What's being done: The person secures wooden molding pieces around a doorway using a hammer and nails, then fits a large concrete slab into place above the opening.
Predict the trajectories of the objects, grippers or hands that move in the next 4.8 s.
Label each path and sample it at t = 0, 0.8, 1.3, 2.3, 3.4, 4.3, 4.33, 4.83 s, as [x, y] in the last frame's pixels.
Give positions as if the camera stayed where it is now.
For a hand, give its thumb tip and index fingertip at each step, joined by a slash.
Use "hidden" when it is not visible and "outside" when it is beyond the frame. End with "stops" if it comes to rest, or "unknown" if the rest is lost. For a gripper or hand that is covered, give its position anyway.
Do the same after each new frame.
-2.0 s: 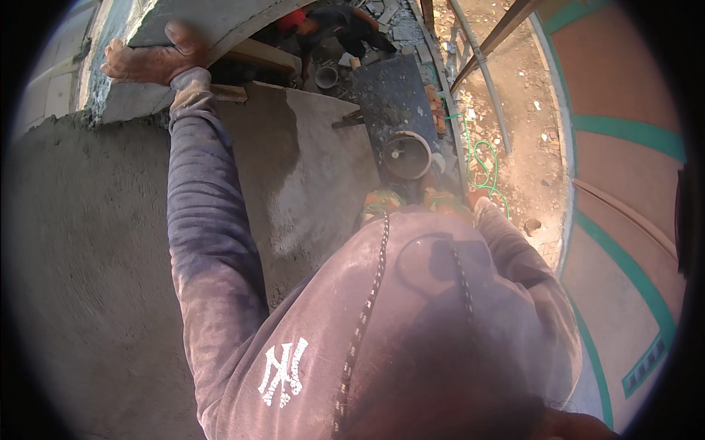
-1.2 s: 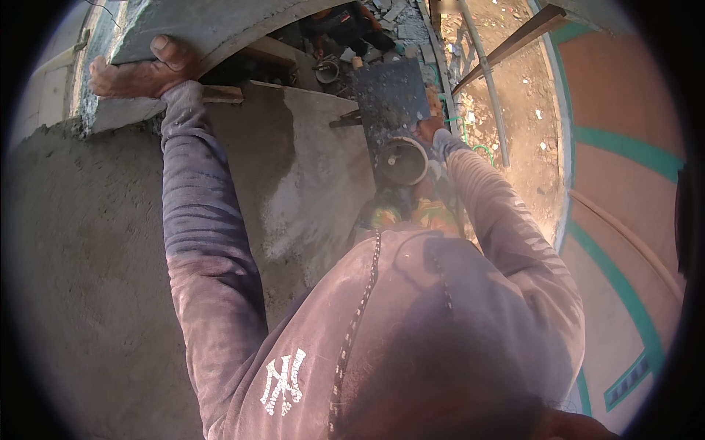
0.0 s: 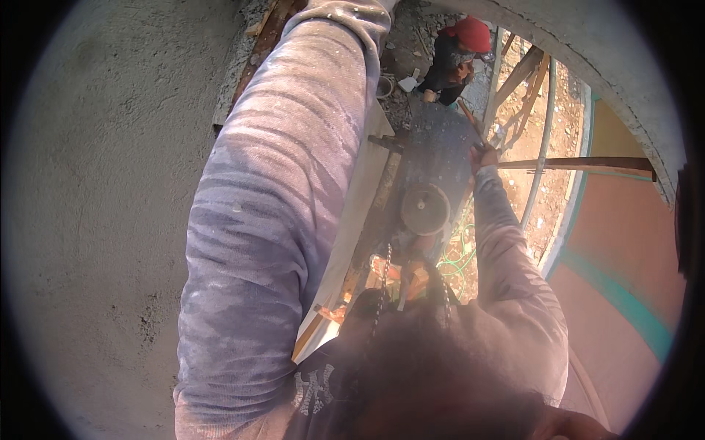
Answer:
claw hammer: [490, 141] hidden hidden hidden outside outside outside outside
right hand: [489, 144]/[483, 142] [487, 278]/[483, 279] [408, 218]/[412, 218] [319, 274]/[322, 270] outside outside outside outside

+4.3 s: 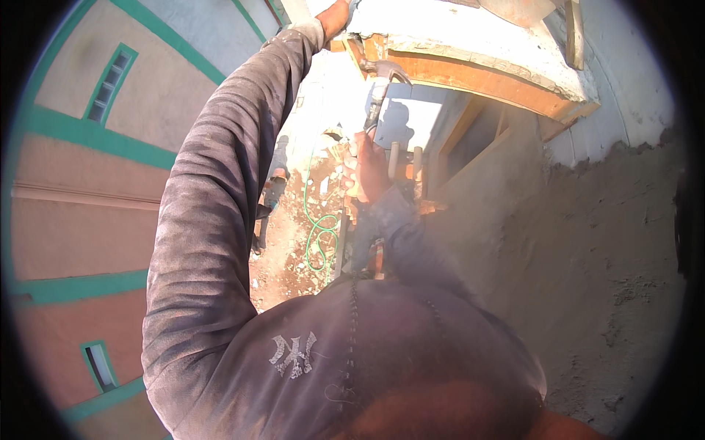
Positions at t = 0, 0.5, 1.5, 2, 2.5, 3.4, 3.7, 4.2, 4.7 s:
claw hammer: [377, 101] [480, 141] [404, 199] [425, 200] [445, 201] [495, 29] [498, 32] [510, 33] [503, 31]
long narrow wooden strip: hidden hidden hidden hidden hidden outside [359, 5] [379, 2] [387, 3]
right hand: [395, 130]/[382, 152] [451, 142]/[430, 158] [399, 218]/[398, 226] [444, 296]/[446, 307] [439, 232]/[445, 242] [489, 63]/[504, 50] [492, 65]/[506, 51] [497, 65]/[506, 49] [489, 69]/[503, 58]

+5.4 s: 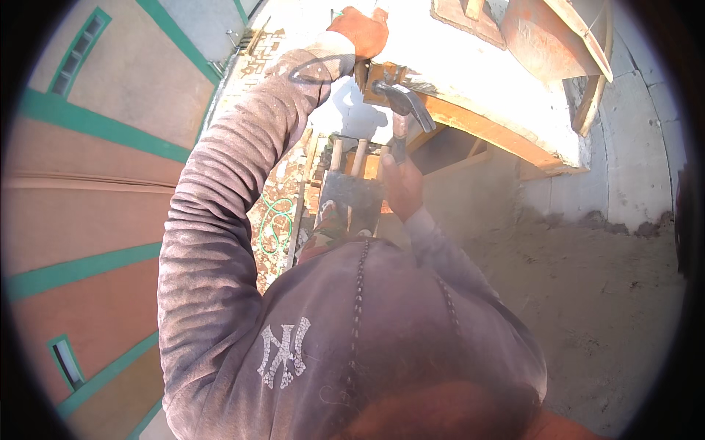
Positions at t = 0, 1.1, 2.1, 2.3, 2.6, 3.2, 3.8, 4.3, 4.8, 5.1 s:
claw hammer: [400, 123] [401, 127] [352, 152] [406, 141] [375, 129] [454, 143] [369, 104] [445, 147] [455, 141] [448, 177]
long narrow wooden strip: [371, 22] [371, 8] [364, 10] [365, 9] [353, 8] [360, 8] [361, 1] outside [339, 4] [342, 17]
left hand: [373, 18]/[349, 21] [368, 20]/[351, 20] [350, 32]/[347, 22] [349, 33]/[345, 20] [342, 37]/[335, 31] [347, 27]/[343, 23] [351, 23]/[344, 21] [354, 17]/[352, 18] [367, 67]/[338, 31] [368, 74]/[343, 29]
right hand: [386, 158]/[382, 160] [386, 165]/[382, 173] [347, 178]/[348, 177] [363, 152]/[358, 158] [361, 154]/[360, 150] [396, 153]/[385, 165] [361, 141]/[362, 166] [443, 198]/[446, 182] [579, 250]/[522, 220] [628, 248]/[492, 191]

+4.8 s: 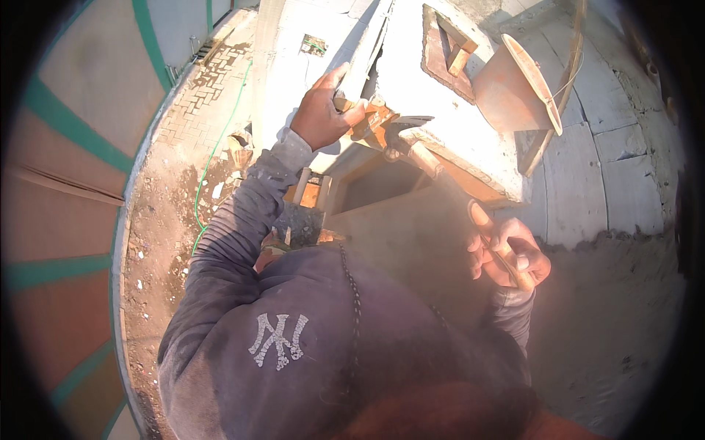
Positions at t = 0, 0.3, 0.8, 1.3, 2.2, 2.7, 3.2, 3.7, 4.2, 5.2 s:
claw hammer: [446, 185] [438, 213] [384, 202] [345, 171] [307, 120] [310, 121] [315, 132] [290, 127] [282, 122] [317, 146]
long narrow wooden strip: [367, 46] [365, 59] [369, 69] [369, 69] [369, 69] [369, 69] [369, 69] [408, 34] [406, 36] [361, 41]
left hand: [363, 107]/[342, 66] [363, 113]/[347, 66] [342, 175]/[346, 184] [354, 177]/[349, 158] [269, 91]/[284, 72] [258, 95]/[263, 82] [250, 113]/[254, 99] [351, 54]/[330, 57] [345, 66]/[329, 62] [353, 73]/[324, 72]
right hand: [537, 263]/[494, 245] [573, 257]/[473, 224] [463, 236]/[417, 208] [313, 176]/[316, 175] [289, 97]/[287, 89] [289, 101]/[281, 95] [288, 120]/[279, 115] [270, 104]/[268, 100] [266, 106]/[265, 101] [277, 121]/[283, 110]

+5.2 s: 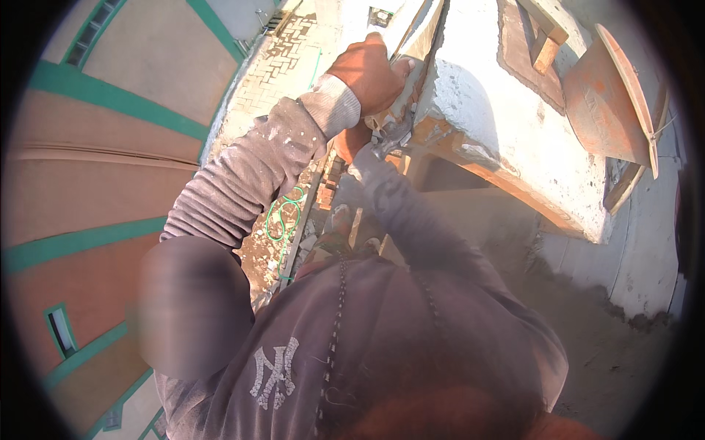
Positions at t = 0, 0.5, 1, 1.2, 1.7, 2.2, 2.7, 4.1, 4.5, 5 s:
claw hammer: [380, 136] [385, 131] [385, 152] [413, 161] [478, 245] [522, 314] [565, 276] [570, 149] [571, 148] [559, 151]
long narrow wooden strip: [405, 24] [401, 22] [400, 27] [428, 20] outside outside outside [402, 14] [389, 7] outside
left hand: [407, 62]/[373, 61] [405, 60]/[373, 53] [407, 64]/[374, 61] [411, 58]/[380, 50] [372, 40]/[340, 36] [312, 28]/[296, 22] [343, 21]/[317, 23] [376, 82]/[362, 87] [358, 73]/[343, 81] unknown
right hand: [334, 109]/[340, 97] [331, 120]/[331, 116] [352, 163]/[353, 170] [383, 180]/[382, 187] [465, 263]/[462, 261] [500, 319]/[501, 318] [551, 282]/[554, 273] [564, 159]/[575, 167] [565, 164]/[574, 163] [557, 160]/[573, 172]

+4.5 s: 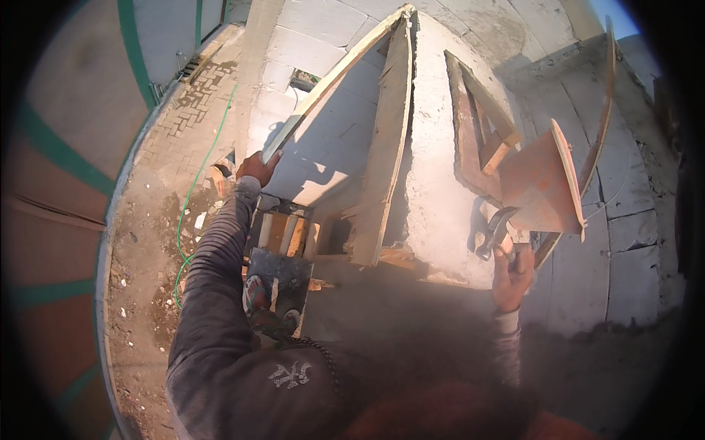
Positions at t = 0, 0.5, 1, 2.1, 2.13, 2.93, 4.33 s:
claw hammer: [504, 236] [494, 242] [490, 243] [506, 251] [508, 248] [509, 253] [498, 238]
long narrow wooden strip: [326, 81] outside outside [318, 172] [308, 177] [290, 196] hidden

